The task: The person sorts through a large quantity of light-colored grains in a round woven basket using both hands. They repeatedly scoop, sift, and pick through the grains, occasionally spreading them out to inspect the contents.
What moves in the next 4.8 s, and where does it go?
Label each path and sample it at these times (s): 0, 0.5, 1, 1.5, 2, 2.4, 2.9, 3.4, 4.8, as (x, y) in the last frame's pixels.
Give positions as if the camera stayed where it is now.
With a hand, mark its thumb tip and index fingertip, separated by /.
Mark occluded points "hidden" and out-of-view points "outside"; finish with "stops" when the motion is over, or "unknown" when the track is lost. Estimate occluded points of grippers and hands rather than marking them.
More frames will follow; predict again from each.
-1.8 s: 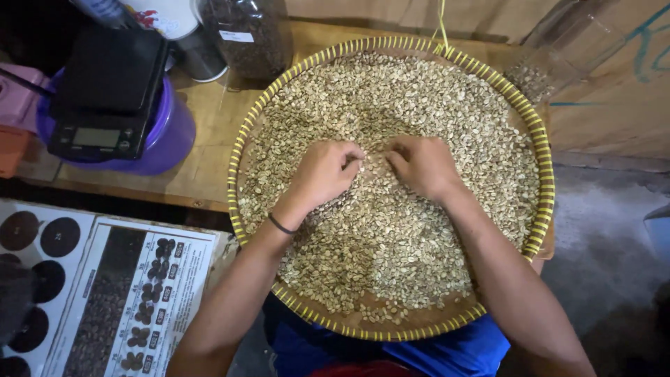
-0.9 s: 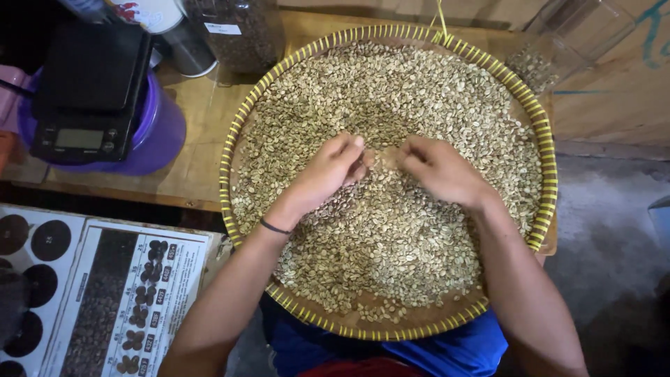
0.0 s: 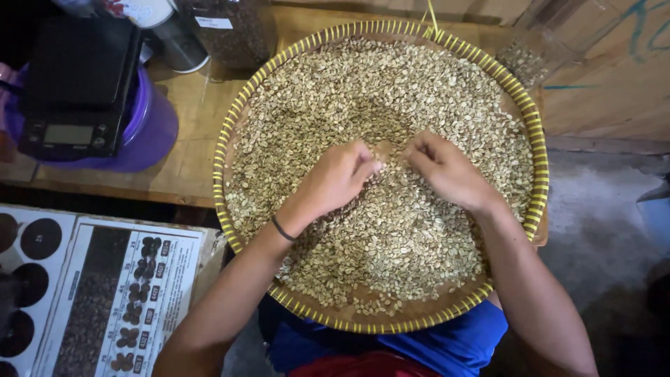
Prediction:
left hand: (374, 168)/(369, 175) (360, 163)/(362, 168) (357, 177)/(359, 179) (350, 149)/(358, 160) (352, 192)/(354, 193) (350, 154)/(351, 165) (360, 182)/(369, 181) (364, 162)/(366, 166) (327, 135)/(336, 142)
right hand: (410, 157)/(405, 161) (379, 190)/(377, 186) (390, 178)/(379, 173) (378, 176)/(377, 173) (394, 188)/(384, 180) (388, 189)/(381, 181) (380, 178)/(385, 178) (388, 182)/(381, 180) (345, 182)/(340, 172)

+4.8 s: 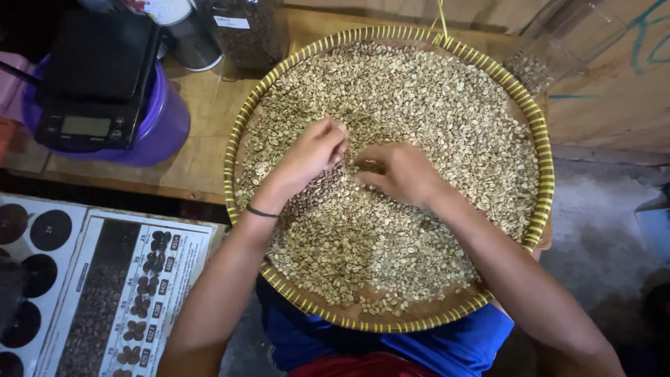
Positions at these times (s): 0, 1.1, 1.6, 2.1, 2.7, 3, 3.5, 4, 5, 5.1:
left hand: (340, 133)/(349, 140) (349, 165)/(355, 162) (355, 175)/(358, 170) (377, 177)/(381, 171) (376, 176)/(378, 178) (369, 159)/(367, 157) (377, 174)/(376, 177) (377, 176)/(371, 173) (362, 131)/(362, 156) (363, 154)/(363, 164)
right hand: (357, 180)/(351, 170) (380, 169)/(375, 165) (375, 178)/(378, 173) (423, 137)/(401, 148) (401, 171)/(398, 161) (412, 174)/(411, 169) (401, 174)/(394, 173) (401, 183)/(394, 177) (394, 190)/(391, 181) (392, 193)/(388, 188)

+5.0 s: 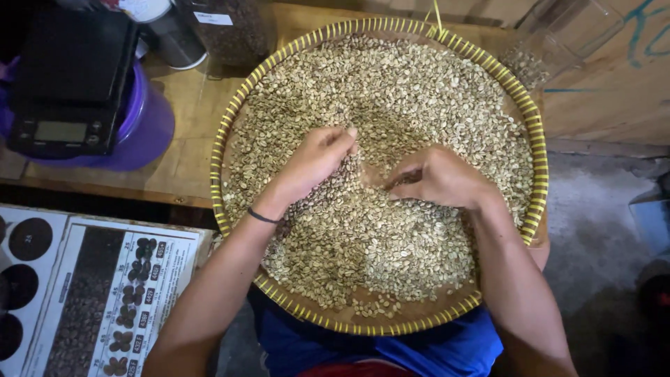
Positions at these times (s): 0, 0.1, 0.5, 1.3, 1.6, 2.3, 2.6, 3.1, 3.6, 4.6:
left hand: (352, 134)/(353, 160) (354, 158)/(354, 168) (370, 194)/(372, 187) (388, 211)/(386, 201) (365, 175)/(359, 180) (377, 177)/(378, 178) (371, 177)/(370, 172) (373, 148)/(372, 160) (382, 191)/(389, 188) (376, 172)/(370, 178)
right hand: (386, 194)/(383, 185) (384, 198)/(380, 192) (404, 156)/(393, 153) (408, 172)/(408, 164) (414, 154)/(414, 156) (415, 146)/(404, 161) (397, 199)/(400, 193) (407, 161)/(395, 168) (400, 179)/(402, 177) (413, 174)/(407, 168)

